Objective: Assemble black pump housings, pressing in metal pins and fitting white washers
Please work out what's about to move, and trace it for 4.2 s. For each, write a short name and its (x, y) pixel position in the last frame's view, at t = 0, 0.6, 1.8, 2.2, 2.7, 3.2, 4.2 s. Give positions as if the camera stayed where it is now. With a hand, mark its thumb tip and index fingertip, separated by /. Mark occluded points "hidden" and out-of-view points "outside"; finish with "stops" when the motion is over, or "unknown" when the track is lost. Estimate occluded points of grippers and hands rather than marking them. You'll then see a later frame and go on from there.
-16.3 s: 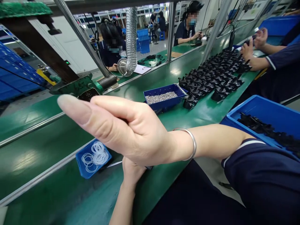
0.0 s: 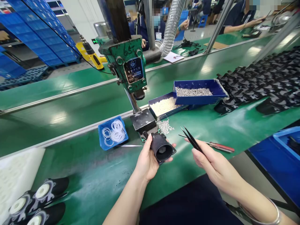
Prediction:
black pump housing: (162, 148) (162, 149) (170, 156) (170, 154) (168, 152) (167, 149) (176, 148)
black tweezers: (193, 141) (188, 142) (197, 156) (189, 157) (189, 158) (186, 157) (182, 157)
left hand: (152, 135)/(165, 138) (153, 136)/(167, 141) (171, 153)/(169, 141) (172, 155)/(168, 140) (173, 157)/(167, 141) (177, 155)/(166, 136) (185, 157)/(175, 138)
right hand: (195, 152)/(186, 139) (190, 148)/(190, 154) (198, 156)/(191, 157) (198, 163)/(189, 163) (201, 163)/(209, 172) (195, 167)/(195, 171) (192, 165)/(188, 162)

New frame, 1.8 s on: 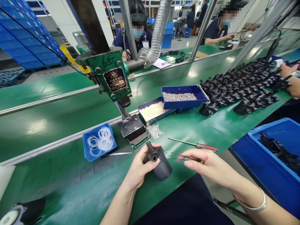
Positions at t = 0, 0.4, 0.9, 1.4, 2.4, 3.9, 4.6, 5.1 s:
black pump housing: (158, 162) (158, 161) (156, 158) (155, 156) (165, 153) (164, 147) stops
black tweezers: (184, 159) (177, 161) (177, 162) (175, 162) (173, 162) hidden (177, 171) (177, 171)
left hand: (159, 159)/(157, 147) (160, 161)/(156, 146) (161, 164)/(156, 146) (165, 160)/(154, 142) (175, 162)/(164, 143) (173, 153)/(164, 139) stops
right hand: (184, 160)/(178, 161) (183, 167)/(176, 168) (186, 167)/(194, 175) (181, 172)/(182, 176) (181, 168)/(178, 165) (176, 165)/(171, 165) (199, 148)/(201, 137) unknown

